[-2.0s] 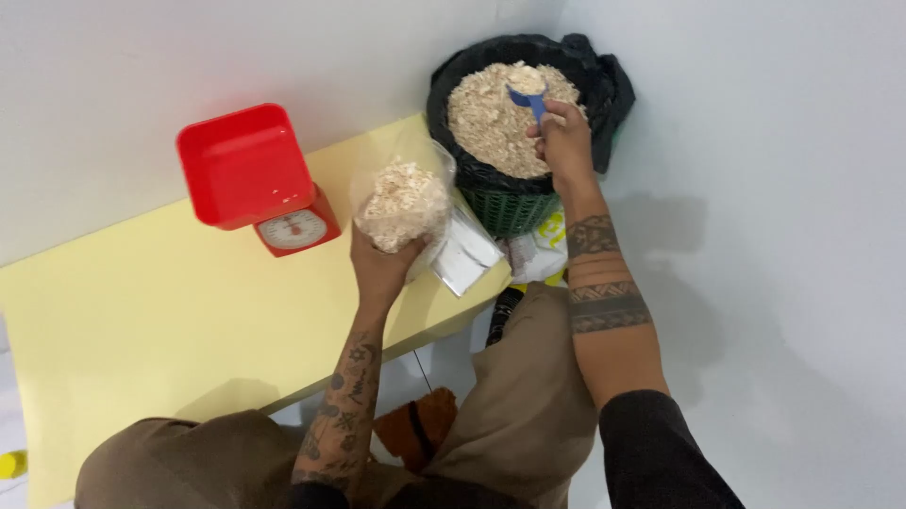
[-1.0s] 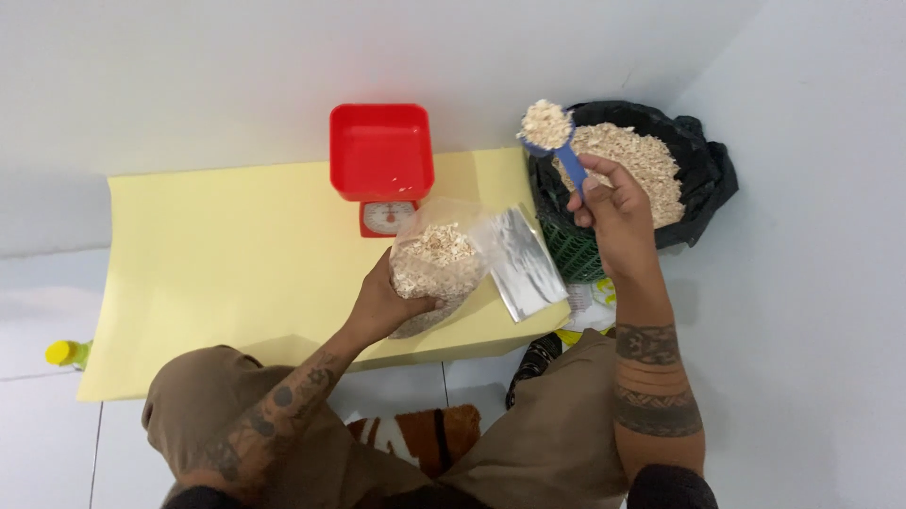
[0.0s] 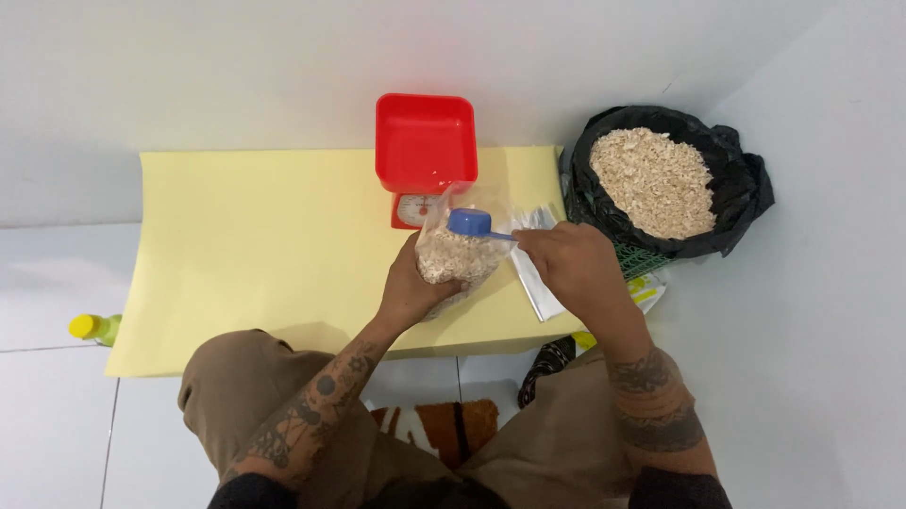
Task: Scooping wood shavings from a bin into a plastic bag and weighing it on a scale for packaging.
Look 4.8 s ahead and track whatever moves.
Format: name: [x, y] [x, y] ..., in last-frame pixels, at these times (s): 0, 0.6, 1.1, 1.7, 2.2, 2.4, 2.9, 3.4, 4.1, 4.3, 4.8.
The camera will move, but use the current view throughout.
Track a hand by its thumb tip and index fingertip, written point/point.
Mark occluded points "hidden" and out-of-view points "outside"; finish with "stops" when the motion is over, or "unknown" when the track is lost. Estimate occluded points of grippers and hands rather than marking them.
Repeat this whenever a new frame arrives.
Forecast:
blue plastic scoop: [478, 226] [480, 233] [485, 227] [483, 224] [483, 235] [484, 234] [483, 229] [474, 235] [463, 237] [467, 237] [473, 240]
left hand: [466, 286]/[434, 228] [481, 287]/[442, 221] [474, 288]/[435, 228] [477, 290]/[437, 224] [468, 300]/[420, 221] [458, 300]/[402, 216] [449, 280]/[455, 270] [451, 278]/[451, 276] [462, 291]/[468, 287] stops
right hand: [528, 244]/[512, 238] [518, 244]/[509, 236] [503, 232]/[499, 218] [501, 225]/[490, 221] [499, 226]/[487, 225] [497, 227]/[489, 225] [500, 225]/[492, 223] [490, 231]/[483, 229] [473, 239]/[468, 239] [479, 233]/[476, 233] [486, 231]/[487, 224]

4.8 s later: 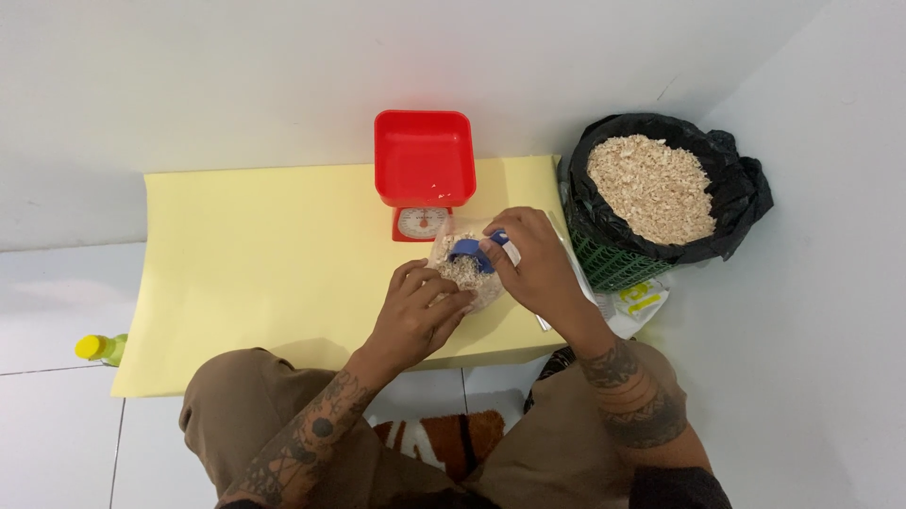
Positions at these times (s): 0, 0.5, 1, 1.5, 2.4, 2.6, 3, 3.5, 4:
blue plastic scoop: [473, 252] [475, 245] [485, 250] [489, 241] [480, 252] [468, 280] [496, 241] [482, 230] [470, 276]
left hand: [468, 305]/[473, 297] [470, 306]/[472, 300] [488, 335]/[418, 250] [480, 319]/[430, 251] [485, 316]/[444, 248] [484, 315]/[456, 255] [483, 314]/[440, 244] [485, 308]/[443, 239] [482, 317]/[467, 261]
right hand: [485, 242]/[486, 235] [501, 236]/[502, 239] [510, 233]/[512, 239] [513, 239]/[507, 239] [508, 242]/[503, 236] [485, 267]/[480, 264] [514, 227]/[508, 226] [505, 241]/[499, 240] [485, 261]/[479, 256]

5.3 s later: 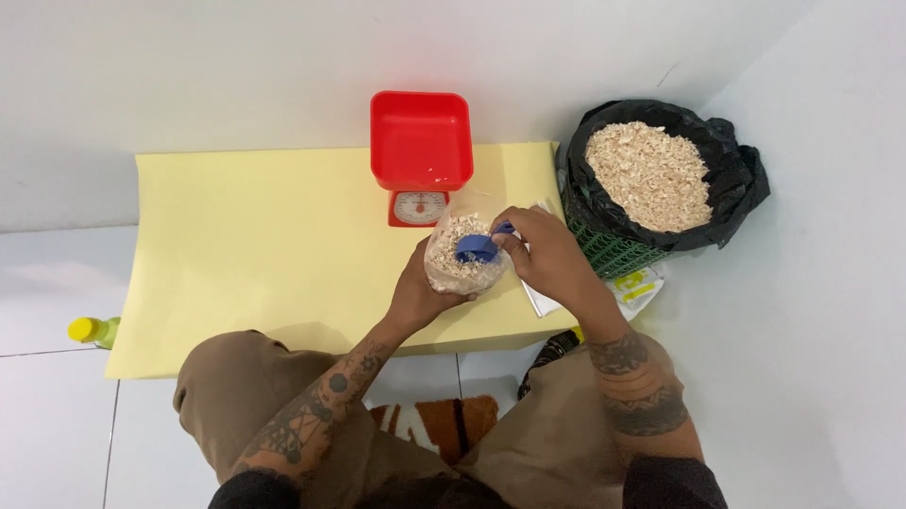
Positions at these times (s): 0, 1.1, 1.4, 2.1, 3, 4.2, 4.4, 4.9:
blue plastic scoop: [481, 246] [452, 254] [473, 237] [457, 245] [482, 241] [488, 206] [510, 209] [643, 149]
clear plastic bag of wood shavings: [464, 250] [459, 257] [457, 250] [454, 250] [462, 246] [454, 248] [464, 251] [522, 228]
left hand: [480, 297]/[451, 234] [482, 298]/[444, 237] [479, 291]/[439, 233] [476, 289]/[440, 236] [475, 295]/[438, 235] [477, 279]/[433, 228] [478, 287]/[440, 234] [537, 266]/[495, 214]
right hand: [494, 233]/[492, 229] [460, 252]/[458, 248] [491, 229]/[486, 228] [462, 241]/[470, 239] [489, 220]/[499, 223] [526, 209]/[525, 202] [561, 187]/[563, 175] [706, 170]/[694, 160]

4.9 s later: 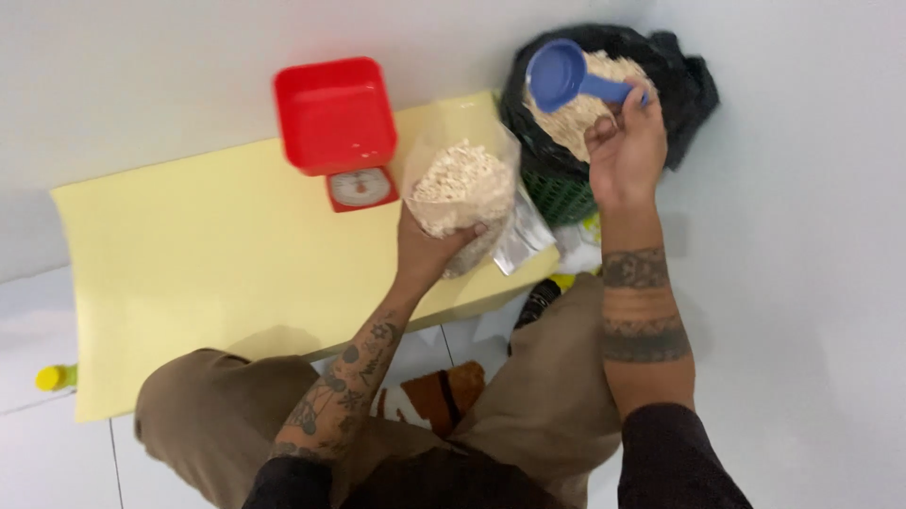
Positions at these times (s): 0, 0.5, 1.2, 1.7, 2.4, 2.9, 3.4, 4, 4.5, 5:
blue plastic scoop: [573, 81] [566, 137] [562, 141] stops
clear plastic bag of wood shavings: [460, 191] [471, 182] [340, 213] [329, 219] [327, 56] [306, 61] [307, 70] [301, 65] [324, 59] [332, 57]
left hand: [481, 228]/[432, 181] [491, 219]/[437, 170] [337, 248]/[311, 200] [338, 251]/[289, 182] [270, 131]/[256, 93] [315, 144]/[261, 108] [318, 147]/[267, 116] [297, 142]/[254, 102] [301, 137]/[252, 86] [318, 151]/[267, 105]
right hand: [642, 91]/[630, 82] [580, 140]/[572, 135] [487, 128]/[483, 114] [390, 288]/[366, 216] [367, 145]/[382, 79] [343, 117]/[365, 72] [343, 118]/[376, 68] [344, 113]/[377, 53] [346, 121]/[368, 84] [349, 112]/[370, 69]

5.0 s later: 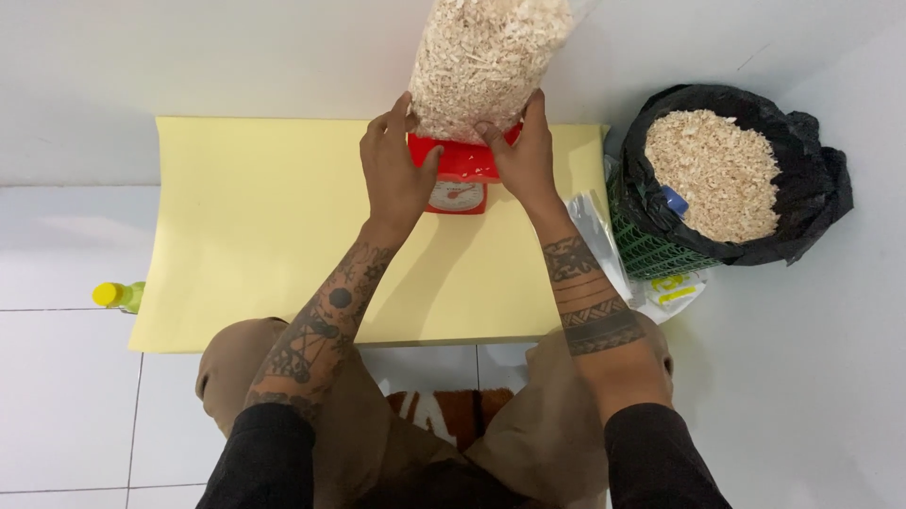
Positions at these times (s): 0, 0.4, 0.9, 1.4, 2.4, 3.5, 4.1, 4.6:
clear plastic bag of wood shavings: [484, 64] [473, 59] [472, 58] [471, 47] [471, 47] [471, 47] [474, 42] [477, 41]
left hand: [435, 149]/[406, 94] [441, 142]/[415, 92] [436, 141]/[396, 98] [408, 143]/[380, 129] [406, 151]/[389, 140] [412, 152]/[394, 143] [450, 145]/[410, 97] [446, 142]/[421, 94]
right hand: [481, 120]/[514, 83] [477, 113]/[509, 70] [507, 109]/[550, 74] [559, 123]/[556, 107] [546, 127]/[538, 116] [535, 131]/[533, 120] [481, 123]/[522, 75] [484, 119]/[518, 76]

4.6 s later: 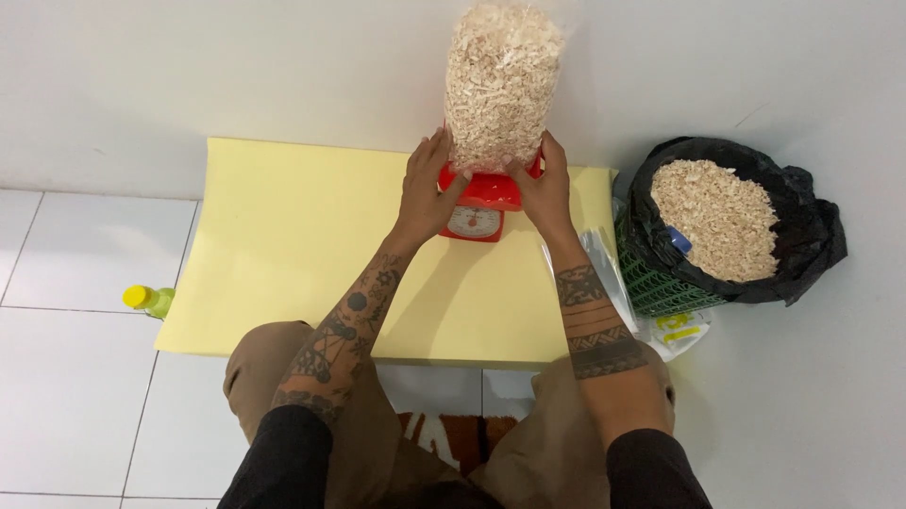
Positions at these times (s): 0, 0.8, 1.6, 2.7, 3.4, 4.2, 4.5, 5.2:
clear plastic bag of wood shavings: [501, 88] [515, 71] [526, 175] [501, 283] [497, 279] [505, 273] stops
left hand: [468, 173]/[448, 130] [478, 186]/[451, 129] [483, 268]/[428, 183] [479, 271]/[482, 231] [467, 245]/[466, 226] [499, 306]/[485, 297] [503, 311]/[498, 242] [505, 333]/[485, 261]
right hand: [503, 155]/[536, 120] [515, 151]/[546, 113] [508, 254]/[552, 186] [548, 268]/[545, 237] [555, 259]/[551, 223] [559, 238]/[554, 241] [563, 237]/[559, 242] [595, 236]/[595, 228]

